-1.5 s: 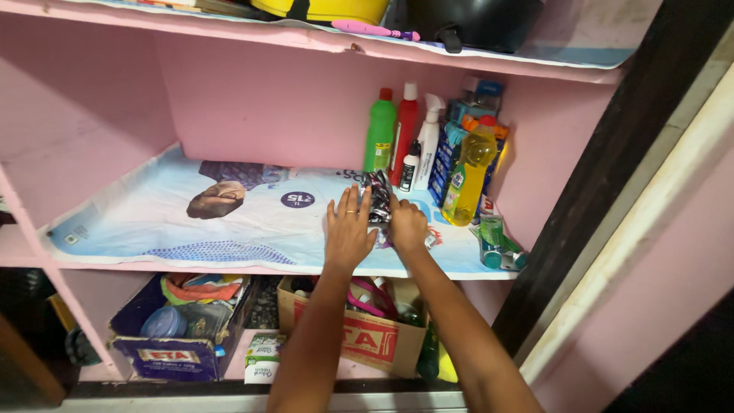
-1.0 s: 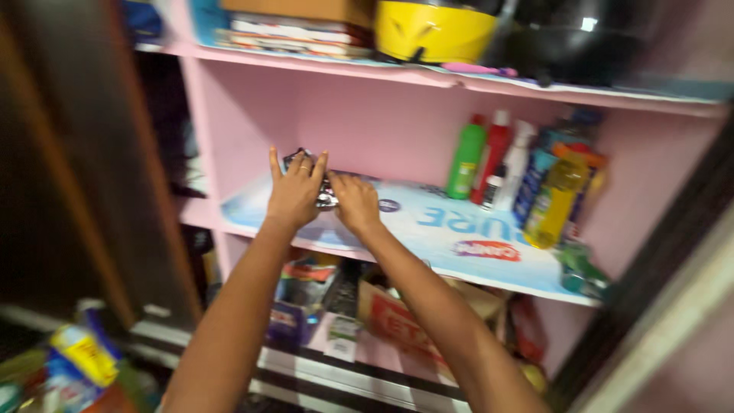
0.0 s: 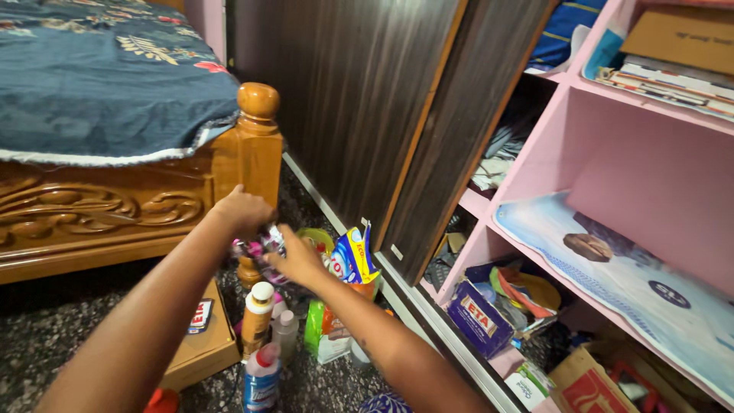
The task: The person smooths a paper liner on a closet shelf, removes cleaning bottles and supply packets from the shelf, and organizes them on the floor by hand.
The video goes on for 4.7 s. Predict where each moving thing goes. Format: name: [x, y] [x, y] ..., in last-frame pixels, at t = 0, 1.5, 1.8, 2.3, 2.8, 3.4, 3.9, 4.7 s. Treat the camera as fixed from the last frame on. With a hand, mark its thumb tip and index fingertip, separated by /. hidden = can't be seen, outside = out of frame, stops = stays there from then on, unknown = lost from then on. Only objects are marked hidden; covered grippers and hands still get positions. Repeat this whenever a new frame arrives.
bunch of shiny black and pink sachets: [259, 245] [197, 399] [197, 399] [197, 399] [197, 399] hidden hidden hidden
left hand: [250, 235]/[263, 226] [184, 333]/[199, 322] [181, 309]/[181, 304] [99, 293]/[77, 268] [116, 300]/[98, 268] [272, 249]/[264, 217] [310, 226]/[306, 198] [448, 227]/[455, 200]
right hand: [266, 258]/[278, 228] [224, 376]/[227, 332] [223, 346]/[228, 304] [212, 295]/[219, 257] [242, 273]/[249, 244] [324, 244]/[333, 222] [370, 233]/[378, 214] [480, 238]/[493, 223]

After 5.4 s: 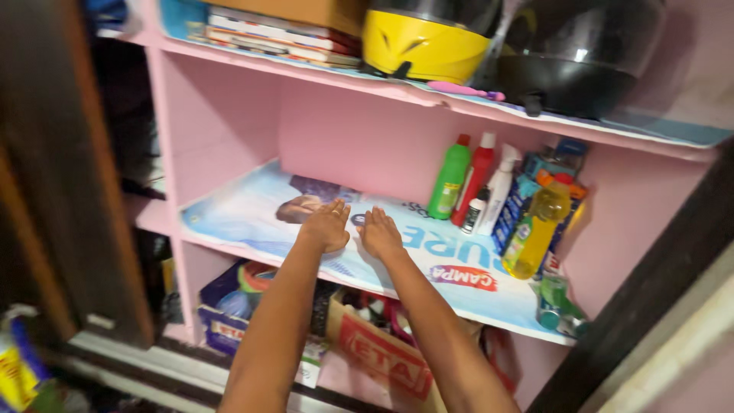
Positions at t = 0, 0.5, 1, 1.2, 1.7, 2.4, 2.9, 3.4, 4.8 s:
small white spray bottle with black cap: [475, 212] [475, 212] [475, 212] [475, 212] [475, 212] [475, 212] [472, 205] [473, 209] [409, 208]
left hand: [344, 233]/[346, 205] [447, 269]/[445, 254] [445, 264]/[438, 246] [446, 257]/[438, 239] [446, 250]/[440, 237] [446, 250]/[439, 246] [446, 249]/[440, 245] [446, 247]/[439, 249] [404, 227]/[392, 215]
right hand: [358, 229]/[369, 211] [454, 237]/[477, 225] [467, 222]/[492, 208] [465, 216]/[490, 196] [463, 220]/[492, 198] [466, 216]/[488, 191] [464, 217]/[489, 197] [465, 215]/[488, 197] [396, 218]/[406, 186]

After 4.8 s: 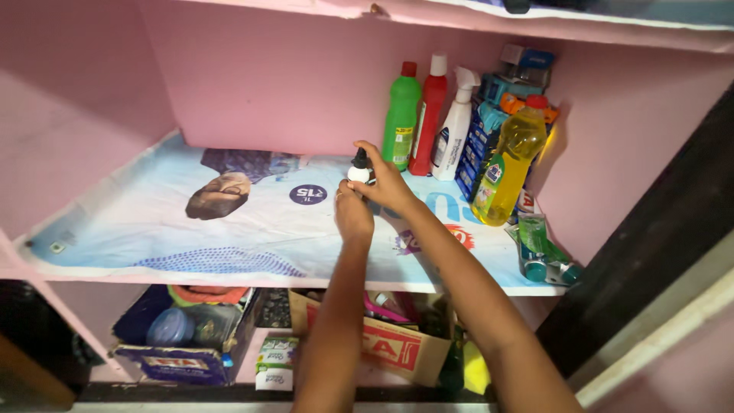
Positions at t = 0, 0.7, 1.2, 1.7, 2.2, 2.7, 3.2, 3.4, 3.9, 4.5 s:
small white spray bottle with black cap: [360, 176] [252, 194] outside hidden hidden hidden hidden hidden hidden hidden
left hand: [361, 192]/[345, 179] [259, 227]/[220, 182] outside unknown
right hand: [349, 185]/[355, 143] [249, 189]/[252, 129] outside unknown

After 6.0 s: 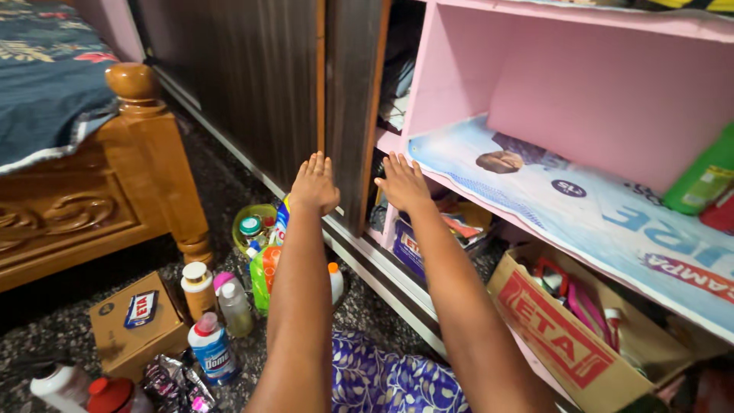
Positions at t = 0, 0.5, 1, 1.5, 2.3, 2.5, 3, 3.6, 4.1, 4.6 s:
left hand: [334, 187]/[325, 158] [321, 187]/[305, 164] [431, 190]/[429, 166] [536, 211]/[541, 185] [637, 284]/[654, 264] [646, 287]/[652, 261] [655, 287]/[662, 263] [674, 265]/[660, 266] [675, 265]/[666, 261] [668, 265]/[660, 263]
right hand: [377, 179]/[387, 157] [365, 183]/[370, 161] [445, 186]/[453, 168] [554, 210]/[570, 193] [655, 270]/[679, 264] [659, 267]/[684, 262] [674, 267]/[695, 262] [674, 272]/[684, 273] [696, 268]/[699, 273] outside

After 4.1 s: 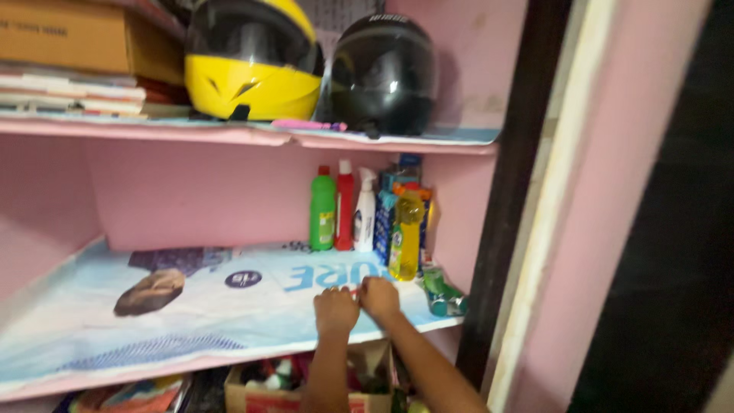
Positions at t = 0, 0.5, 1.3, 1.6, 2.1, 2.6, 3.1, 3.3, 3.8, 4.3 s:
yellow cleaner bottle with red cap: [405, 233] [405, 233] [403, 239] [395, 255] [373, 256] [370, 260] stops
left hand: [351, 297]/[345, 296] [347, 300]/[343, 300] [346, 303]/[342, 303] [356, 297]/[341, 280] [363, 308]/[346, 268] [371, 311]/[346, 276] [371, 311]/[345, 278] [372, 312]/[346, 280] [369, 316]/[346, 286] [375, 317]/[351, 294]
right hand: [361, 290]/[365, 291] [400, 259]/[427, 238] [394, 263]/[417, 250] [391, 259]/[405, 245] [374, 273]/[376, 258] [370, 277]/[370, 262] [374, 277]/[373, 266] [373, 278]/[372, 268] [372, 285]/[369, 277] [376, 286]/[370, 278]

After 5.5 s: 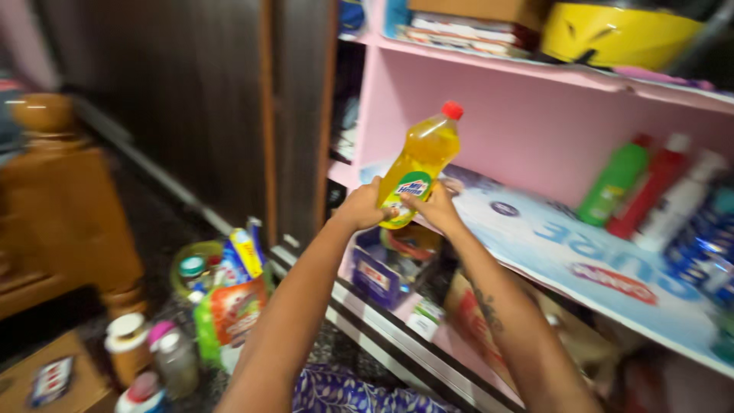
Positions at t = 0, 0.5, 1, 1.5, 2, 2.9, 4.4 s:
yellow cleaner bottle with red cap: [419, 168] [177, 214] outside outside outside outside outside
left hand: [396, 215]/[381, 187] [169, 273]/[137, 244] outside outside outside outside outside
right hand: [403, 196]/[405, 185] [171, 250]/[181, 229] outside outside outside outside outside

